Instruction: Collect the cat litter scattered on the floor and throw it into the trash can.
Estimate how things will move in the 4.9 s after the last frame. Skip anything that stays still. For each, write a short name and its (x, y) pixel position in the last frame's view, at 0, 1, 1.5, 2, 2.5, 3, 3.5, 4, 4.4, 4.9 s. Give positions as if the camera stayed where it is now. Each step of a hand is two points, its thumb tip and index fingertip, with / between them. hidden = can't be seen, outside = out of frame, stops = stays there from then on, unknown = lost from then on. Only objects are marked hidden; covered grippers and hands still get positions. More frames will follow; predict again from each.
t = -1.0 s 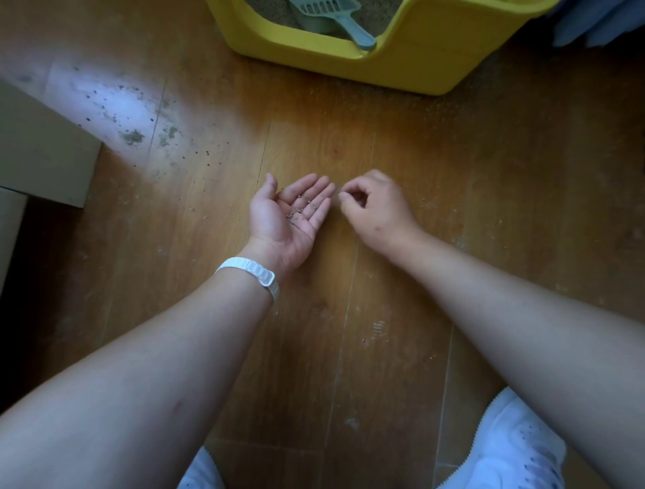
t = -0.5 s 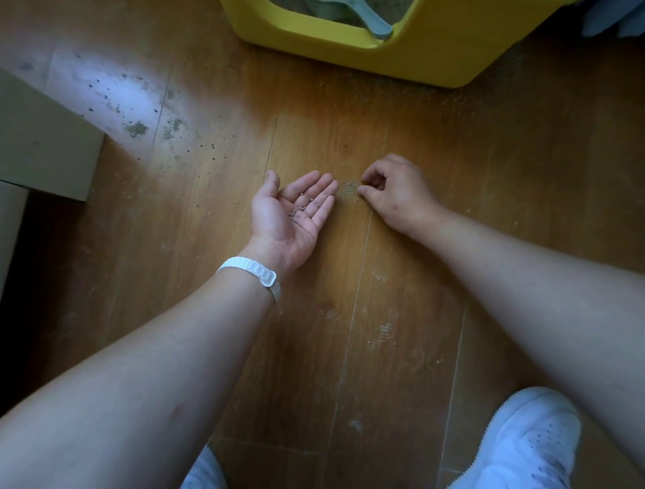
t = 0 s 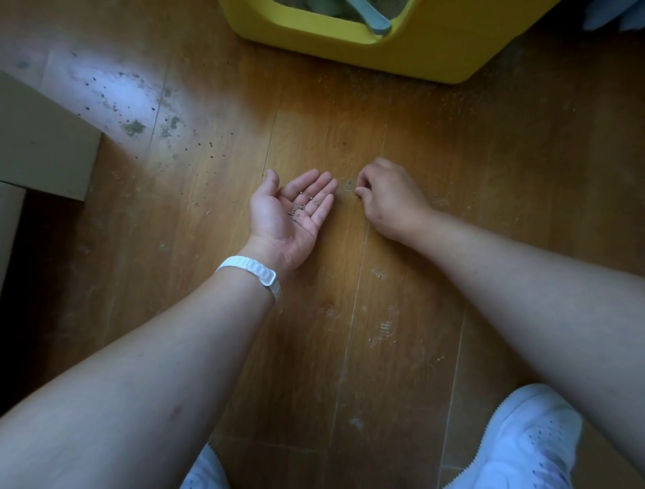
bunch of cat litter granules: (299, 207) (309, 123) outside hidden hidden hidden hidden hidden hidden hidden
left hand: (276, 173)/(324, 179) (263, 69)/(337, 66) outside unknown
right hand: (358, 184)/(359, 188) (391, 49)/(365, 34) outside unknown

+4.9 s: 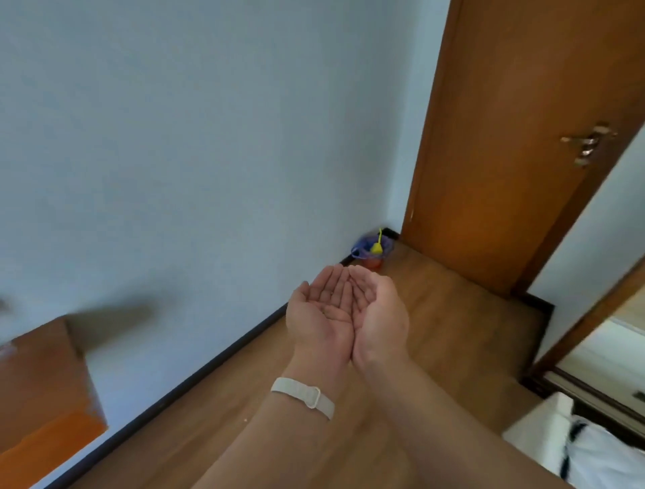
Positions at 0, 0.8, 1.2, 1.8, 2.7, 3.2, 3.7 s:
bunch of cat litter granules: (326, 303) (398, 194) (411, 176) (411, 146) (381, 169) (377, 213) hidden
left hand: (311, 284)/(337, 269) (392, 183)/(407, 179) (406, 165)/(419, 162) (407, 138)/(416, 136) (378, 165)/(385, 163) (376, 209)/(381, 209) (377, 231)/(380, 230)
right hand: (363, 276)/(348, 268) (423, 178)/(415, 174) (432, 160)/(425, 157) (429, 134)/(421, 132) (395, 160)/(389, 160) (389, 207)/(384, 207) (384, 229)/(384, 232)

